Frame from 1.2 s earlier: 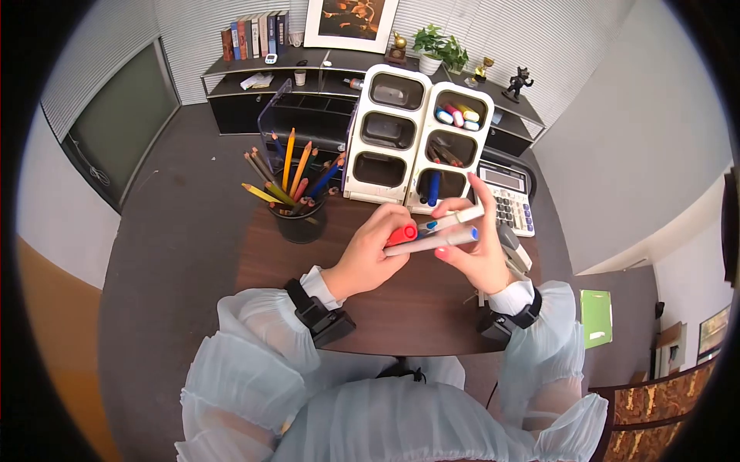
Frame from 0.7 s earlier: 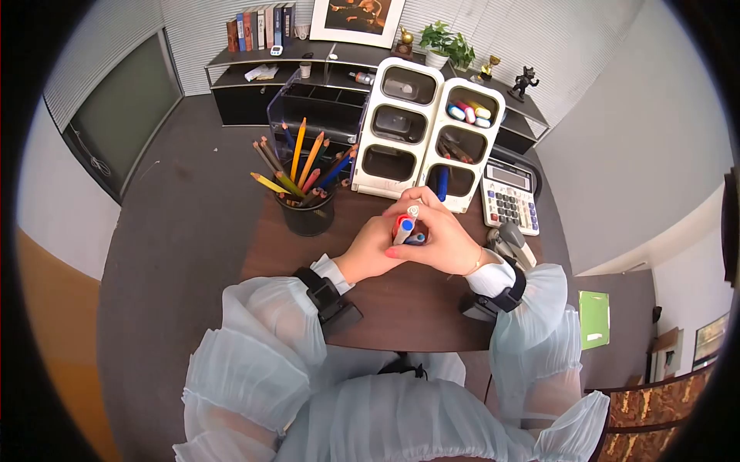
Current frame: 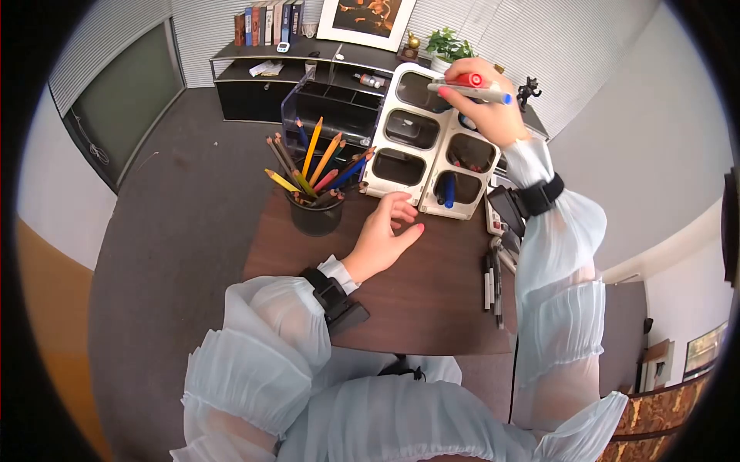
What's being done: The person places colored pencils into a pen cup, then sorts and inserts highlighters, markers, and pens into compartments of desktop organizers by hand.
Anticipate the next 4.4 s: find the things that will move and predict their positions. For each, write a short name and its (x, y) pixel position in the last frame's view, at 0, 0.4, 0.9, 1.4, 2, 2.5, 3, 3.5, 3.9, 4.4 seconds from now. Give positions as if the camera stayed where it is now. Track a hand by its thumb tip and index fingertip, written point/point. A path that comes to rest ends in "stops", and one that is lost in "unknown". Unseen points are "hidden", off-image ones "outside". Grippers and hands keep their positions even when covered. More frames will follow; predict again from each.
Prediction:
bunch of red- and blue-capped markers: (469, 89) (437, 70) (434, 79) (411, 98) stops
black-capped white markers: (488, 280) (488, 280) (488, 280) (488, 280) (483, 274) (427, 256) (474, 220) (418, 133) (403, 135) (403, 135)
slim dark gray pens: (497, 289) (497, 289) (497, 289) (497, 289) (492, 297) (425, 272) (439, 273) (441, 280) (437, 248) (436, 227)
left hand: (420, 228)/(407, 195) (421, 231)/(418, 218) (420, 230)/(418, 222) (419, 230)/(418, 222) (418, 235)/(419, 226) (419, 250)/(425, 238) (428, 266)/(429, 248) (420, 280)/(419, 272) (427, 255)/(428, 248) (435, 250)/(430, 233)
right hand: (446, 90)/(456, 78) (416, 83)/(417, 66) (417, 91)/(426, 69) (434, 112)/(436, 65) (485, 290)/(494, 268) (443, 278)/(438, 265) (466, 236)/(461, 226) (434, 147)/(433, 143) (415, 141)/(428, 128) (424, 238)/(429, 183)

